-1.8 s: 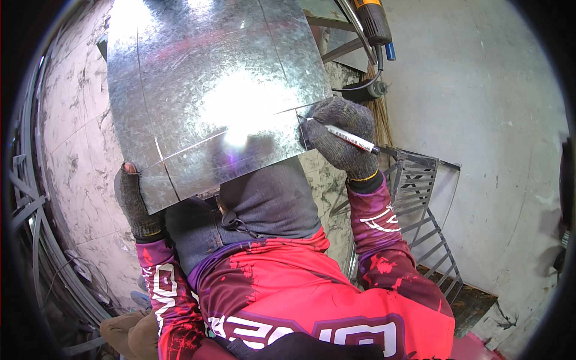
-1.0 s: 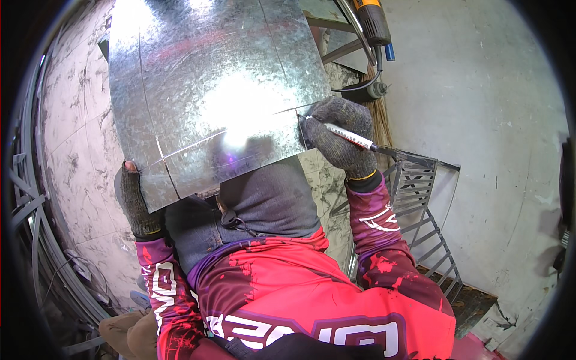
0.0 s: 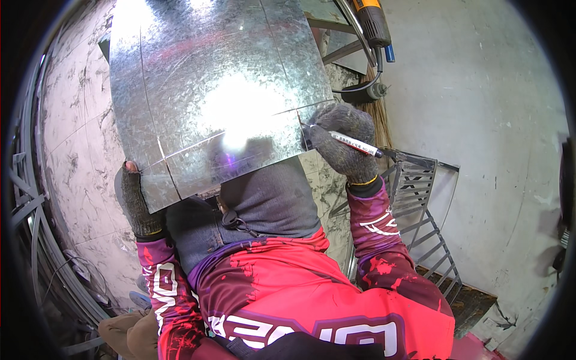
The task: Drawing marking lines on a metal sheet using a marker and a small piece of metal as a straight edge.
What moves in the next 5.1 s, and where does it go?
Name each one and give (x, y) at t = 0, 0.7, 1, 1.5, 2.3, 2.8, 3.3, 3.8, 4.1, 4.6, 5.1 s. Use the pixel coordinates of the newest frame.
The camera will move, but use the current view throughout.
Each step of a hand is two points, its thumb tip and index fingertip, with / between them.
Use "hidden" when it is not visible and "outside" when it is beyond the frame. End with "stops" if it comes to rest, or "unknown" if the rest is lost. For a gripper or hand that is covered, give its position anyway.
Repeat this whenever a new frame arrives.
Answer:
left hand: (127, 166)/(142, 158) (127, 166)/(141, 157) (129, 165)/(139, 154) (127, 165)/(140, 154) (128, 164)/(140, 152) (127, 160)/(143, 152) (131, 160)/(142, 152) (133, 160)/(143, 151) (133, 157)/(145, 147) stops

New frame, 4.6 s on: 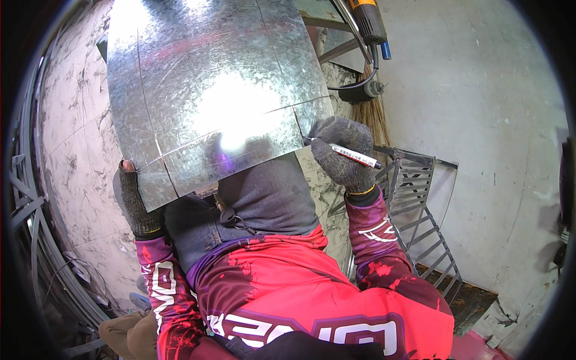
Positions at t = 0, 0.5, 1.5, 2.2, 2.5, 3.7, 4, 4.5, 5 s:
galvanized metal sheet: (210, 69) (210, 69) (213, 67) (215, 67) (216, 67) (218, 64) stops
white and red marker pen: (344, 151) (344, 152) (345, 152) (345, 149) (346, 150) (348, 149) (348, 147) (348, 146) (366, 132)
left hand: (125, 165)/(138, 155) (126, 166)/(140, 159) (132, 162)/(142, 152) (136, 162)/(144, 152) (134, 160)/(144, 149) (139, 160)/(146, 150) (141, 160)/(148, 150) (137, 157)/(150, 149) (135, 150)/(148, 143)
right hand: (312, 142)/(316, 139) (313, 144)/(318, 140) (315, 142)/(322, 139) (315, 142)/(321, 136) (315, 143)/(324, 138) (317, 144)/(325, 139) (318, 143)/(324, 136) (319, 138)/(324, 135) (345, 120)/(346, 119)

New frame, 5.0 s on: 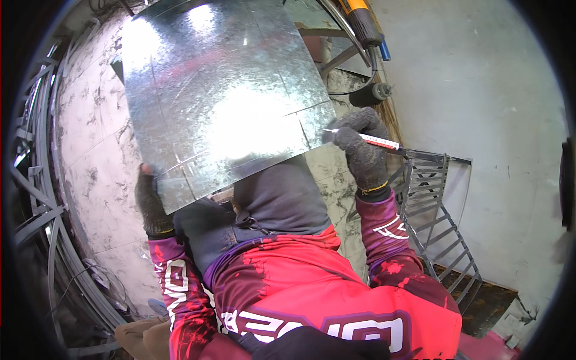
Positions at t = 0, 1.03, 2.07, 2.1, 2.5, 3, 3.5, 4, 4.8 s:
galvanized metal sheet: (222, 83) (241, 73) (248, 85) (247, 83) (249, 91) (255, 88) (241, 92) (231, 88) (228, 91)
white and red marker pen: (364, 139) (357, 162) (365, 163) (365, 162) (364, 158) (356, 162) (399, 171) (362, 138) (356, 137)
left hand: (145, 166)/(157, 159) (206, 170)/(210, 177) (205, 177)/(200, 169) (203, 173)/(199, 167) (161, 153)/(178, 142) (186, 160)/(185, 145) (152, 146)/(162, 139) (148, 158)/(149, 146) (145, 162)/(145, 151)
right hand: (343, 128)/(344, 127) (338, 148)/(332, 147) (341, 148)/(330, 147) (343, 147)/(332, 146) (339, 150)/(334, 158) (331, 150)/(330, 163) (377, 166)/(376, 151) (332, 134)/(339, 126) (327, 134)/(332, 127)

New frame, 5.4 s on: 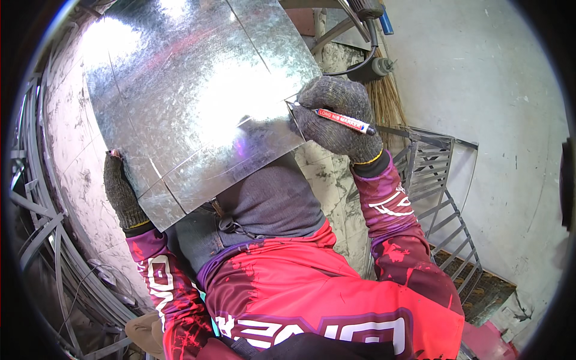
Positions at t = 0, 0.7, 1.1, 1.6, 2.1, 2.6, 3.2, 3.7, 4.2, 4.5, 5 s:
white and red marker pen: (333, 117) (331, 116) (331, 117) (333, 119) (330, 119) (333, 121) (332, 122) (334, 123) (333, 121) (340, 129) (336, 127)

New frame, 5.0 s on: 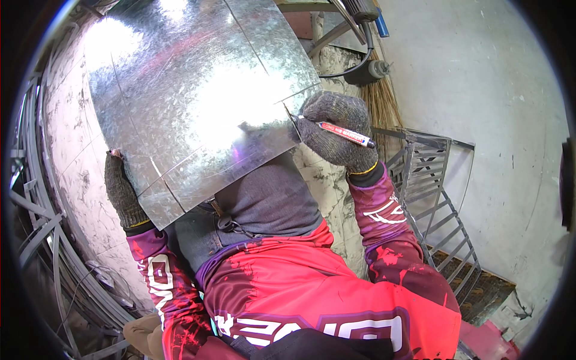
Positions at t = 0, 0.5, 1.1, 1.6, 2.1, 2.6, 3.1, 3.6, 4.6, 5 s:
white and red marker pen: (335, 130) (336, 131) (337, 131) (338, 133) (338, 135) (339, 136) (340, 137) (342, 141) stops
right hand: (302, 126)/(306, 119) (303, 127)/(307, 120) (302, 129)/(306, 120) (303, 130)/(308, 122) (304, 133)/(308, 122) (306, 134)/(310, 122) (306, 135)/(310, 124) (309, 140)/(313, 129) stops

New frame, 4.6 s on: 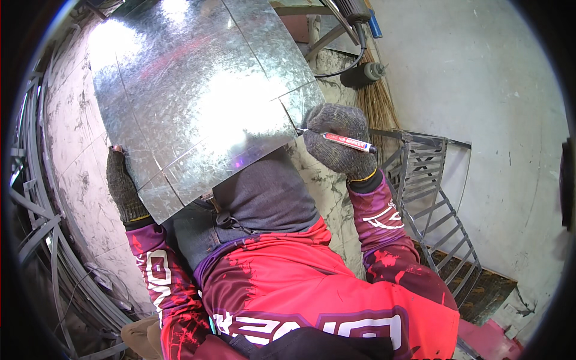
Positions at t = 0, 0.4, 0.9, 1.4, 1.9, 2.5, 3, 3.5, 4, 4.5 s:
galvanized metal sheet: (197, 76) (196, 78) (198, 78) (196, 72) (198, 62) (221, 50) (227, 52) (244, 56) (152, 93) (164, 111)
white and red marker pen: (338, 139) (337, 141) (340, 144) (366, 125) (339, 152) (340, 137) (324, 141) (412, 144) (373, 71) (313, 1)
left hand: (116, 153)/(120, 142) (115, 154)/(119, 144) (117, 154)/(122, 144) (124, 144)/(135, 137) (177, 130)/(187, 109) (114, 84)/(117, 70) (131, 26)/(131, 27) (87, 102)/(90, 96) (114, 196)/(114, 194) (161, 210)/(160, 200)
right hand: (306, 139)/(310, 128) (306, 140)/(310, 129) (307, 143)/(312, 132) (343, 116)/(346, 115) (328, 143)/(309, 143) (312, 136)/(313, 142) (302, 138)/(306, 155) (389, 126)/(381, 132) outside outside

